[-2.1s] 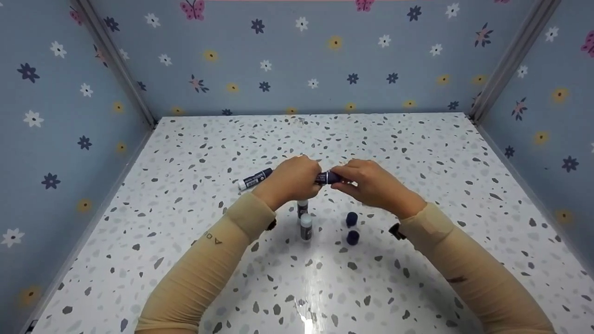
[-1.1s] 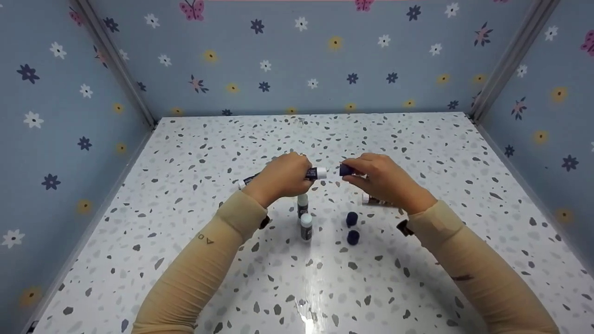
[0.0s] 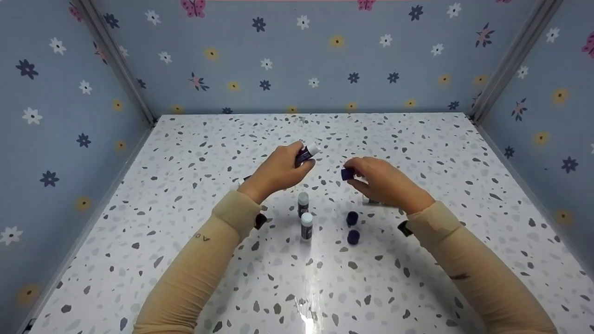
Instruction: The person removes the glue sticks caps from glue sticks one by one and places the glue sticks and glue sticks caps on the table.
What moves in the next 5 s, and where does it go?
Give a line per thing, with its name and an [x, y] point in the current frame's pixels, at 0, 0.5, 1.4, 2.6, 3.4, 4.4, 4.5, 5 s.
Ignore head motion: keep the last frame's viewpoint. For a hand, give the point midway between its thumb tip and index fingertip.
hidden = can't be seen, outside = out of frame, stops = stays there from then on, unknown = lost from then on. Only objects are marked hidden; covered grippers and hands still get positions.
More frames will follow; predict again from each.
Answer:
navy and white glue stick: [303, 156] [303, 155] [300, 155] [301, 160] [302, 176] [303, 184] stops
navy glue stick cap: [347, 173] [348, 182] [349, 197] [350, 202] stops
left hand: [302, 159] [300, 158] [296, 156] [299, 160] [299, 179] [300, 186] stops
right hand: [340, 173] [341, 180] [345, 198] [346, 202] [346, 199] [357, 191] [359, 192] [361, 193]

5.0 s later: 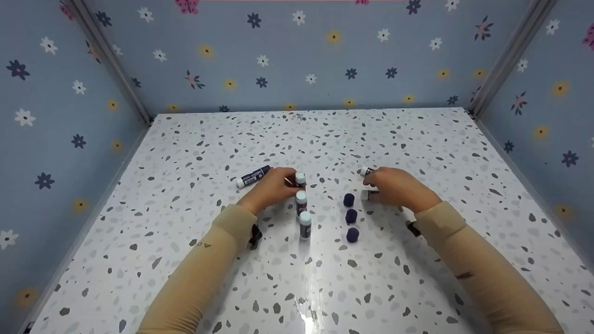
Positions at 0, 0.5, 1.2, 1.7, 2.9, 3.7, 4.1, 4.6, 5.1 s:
navy and white glue stick: [370, 195] [375, 195] [376, 195] [375, 195] [374, 173] [358, 155] [344, 153] [333, 153] [330, 153]
navy glue stick cap: hidden hidden hidden [392, 195] [393, 174] [379, 156] [365, 154] [353, 154] [345, 153]
left hand: [297, 185] [295, 186] [285, 184] [275, 181] [274, 151] [296, 142] [310, 145] [318, 151] [317, 153]
right hand: [360, 191] [369, 192] [379, 195] [382, 198] [381, 178] [368, 160] [354, 155] [344, 155] [336, 156]

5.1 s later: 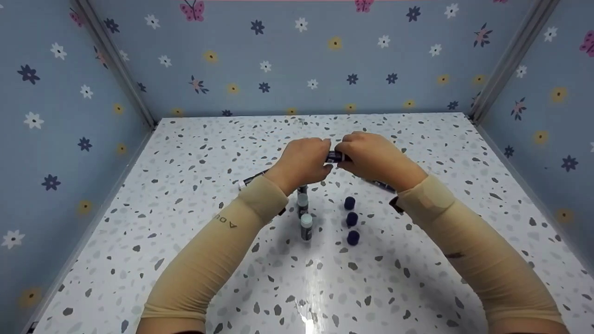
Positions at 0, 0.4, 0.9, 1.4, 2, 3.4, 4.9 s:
navy and white glue stick: [331, 157] [330, 158] [328, 157] [326, 160] [327, 159] [326, 166] [323, 166]
left hand: [319, 157] [314, 158] [311, 157] [309, 159] [312, 159] [308, 169] [306, 169]

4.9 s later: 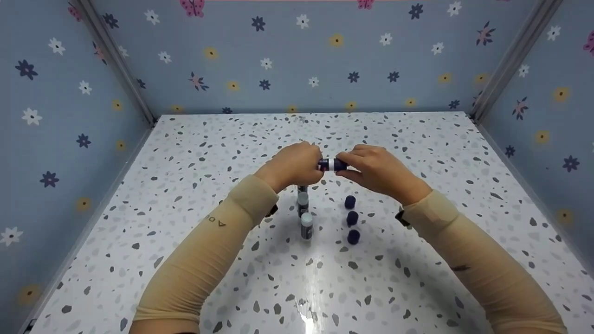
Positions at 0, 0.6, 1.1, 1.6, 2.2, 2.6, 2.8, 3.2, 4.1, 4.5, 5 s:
navy and white glue stick: [324, 164] [307, 158] [301, 150] [297, 146] [296, 147] [296, 148] [295, 148] [294, 146] [290, 144] [298, 145] [300, 158]
navy glue stick cap: [341, 164] [353, 160] [351, 159] [350, 160] [348, 171] [348, 175] [349, 178] [348, 184] stops
left hand: [307, 168] [291, 161] [295, 156] [295, 152] [296, 152] [296, 152] [295, 151] [293, 148] [287, 143] [294, 146] [297, 158]
right hand: [330, 165] [343, 160] [343, 157] [343, 159] [341, 169] [341, 172] [342, 176] [342, 181] [343, 187] stops

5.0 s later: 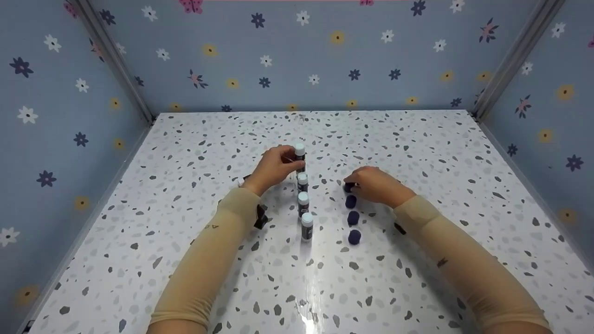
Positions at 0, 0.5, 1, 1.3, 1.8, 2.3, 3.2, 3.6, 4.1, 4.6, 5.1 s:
navy and white glue stick: [248, 177] [248, 177] [248, 177] [248, 177] [248, 177] [248, 177] [248, 177] [248, 177] [248, 177] [263, 175] [264, 175]
left hand: [297, 157] [296, 169] [294, 171] [294, 170] [296, 171] [292, 168] [282, 158] [274, 162] [261, 166] [254, 171] [250, 178]
right hand: [343, 186] [342, 187] [345, 187] [344, 187] [343, 186] [342, 179] [347, 170] stops

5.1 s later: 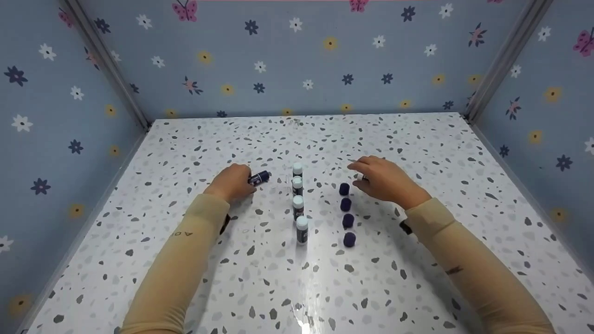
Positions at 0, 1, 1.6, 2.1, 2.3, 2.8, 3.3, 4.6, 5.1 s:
navy and white glue stick: [256, 179] [253, 168] [261, 156] [277, 147] [284, 148] [305, 155] [320, 163] [326, 165] [323, 168]
left hand: [246, 183] [242, 172] [251, 158] [267, 150] [274, 149] [291, 153] [303, 160] [312, 163] [308, 162]
right hand: [345, 172] [349, 167] [351, 159] [347, 150] [343, 147] [336, 148] [328, 157] [327, 165] [323, 167]

